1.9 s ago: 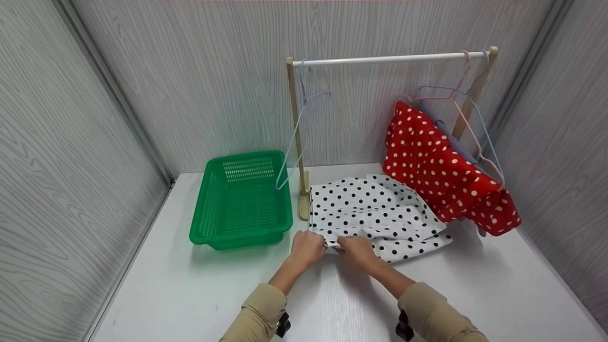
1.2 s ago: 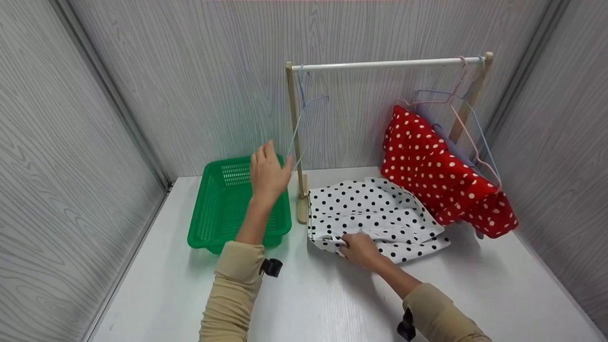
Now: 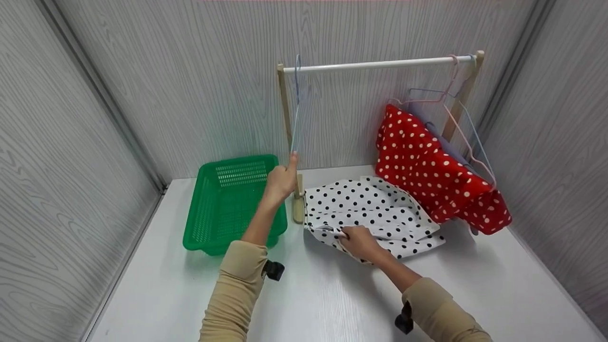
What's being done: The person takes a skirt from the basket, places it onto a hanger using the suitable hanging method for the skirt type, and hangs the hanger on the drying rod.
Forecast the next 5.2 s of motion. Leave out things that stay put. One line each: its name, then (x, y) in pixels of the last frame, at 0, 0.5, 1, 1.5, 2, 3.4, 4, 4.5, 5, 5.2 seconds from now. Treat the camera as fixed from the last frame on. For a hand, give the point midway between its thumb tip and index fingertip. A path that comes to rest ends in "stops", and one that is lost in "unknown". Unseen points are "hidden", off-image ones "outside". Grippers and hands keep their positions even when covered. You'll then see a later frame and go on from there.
white skirt with black polka dots: (368, 218) (369, 218) (381, 210) (375, 204) (379, 214) (370, 222) (374, 220) (362, 221) (359, 223) (358, 224)
light blue wire hanger: (296, 120) (302, 147) (303, 185) (305, 201) (325, 210) (339, 227) (344, 230) (361, 228) (365, 225) (367, 222)
left hand: (290, 163) (292, 194) (295, 228) (301, 236) (322, 246) (307, 233) (306, 217) (299, 205) (293, 222) (291, 230)
right hand: (339, 236) (341, 233) (351, 214) (373, 191) (341, 217) (341, 196) (340, 199) (358, 200) (362, 195) (364, 190)

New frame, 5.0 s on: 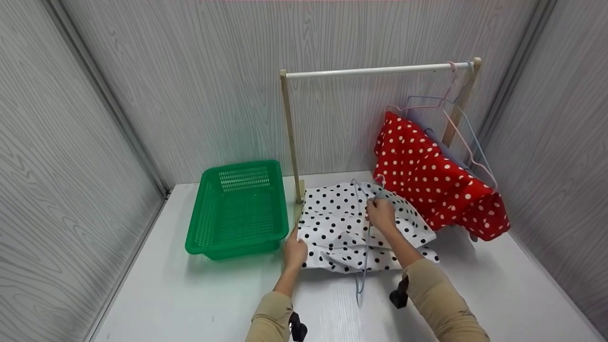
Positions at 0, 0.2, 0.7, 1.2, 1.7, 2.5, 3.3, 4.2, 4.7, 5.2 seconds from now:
white skirt with black polka dots: (361, 228) (359, 229) (361, 229) (367, 235) (366, 237) (364, 237) (368, 239) (346, 215) (347, 220) (347, 222)
light blue wire hanger: (367, 230) (369, 226) (371, 226) (374, 228) (369, 230) (369, 235) (380, 223) (371, 188) (371, 195) (359, 199)
left hand: (294, 227) (292, 234) (294, 237) (304, 233) (266, 235) (261, 234) (262, 235) (261, 236) (262, 236) (315, 244)
right hand: (363, 200) (366, 195) (368, 192) (366, 190) (363, 203) (362, 218) (371, 208) (362, 177) (363, 183) (353, 191)

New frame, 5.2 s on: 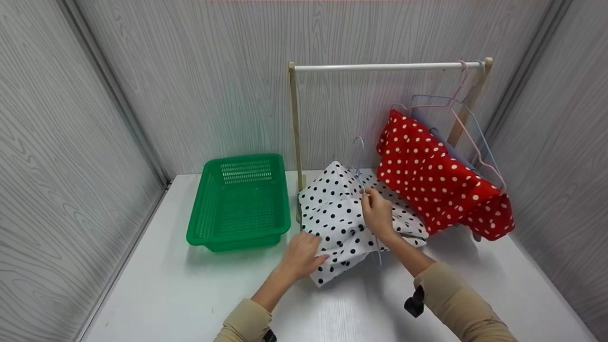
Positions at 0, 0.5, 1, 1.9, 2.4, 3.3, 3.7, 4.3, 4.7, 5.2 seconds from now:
white skirt with black polka dots: (351, 220) (352, 217) (351, 216) (349, 217) (353, 213) (360, 171) (370, 161) (386, 167) (387, 169) (381, 168)
light blue wire hanger: (365, 198) (371, 203) (364, 198) (363, 195) (369, 183) (388, 128) (403, 119) (425, 126) (424, 128) (417, 129)
left hand: (319, 243) (340, 242) (329, 241) (260, 211) (262, 220) stops
right hand: (359, 189) (367, 188) (362, 187) (358, 187) (363, 174) (384, 121) (398, 111) (421, 116) (419, 118) (410, 141)

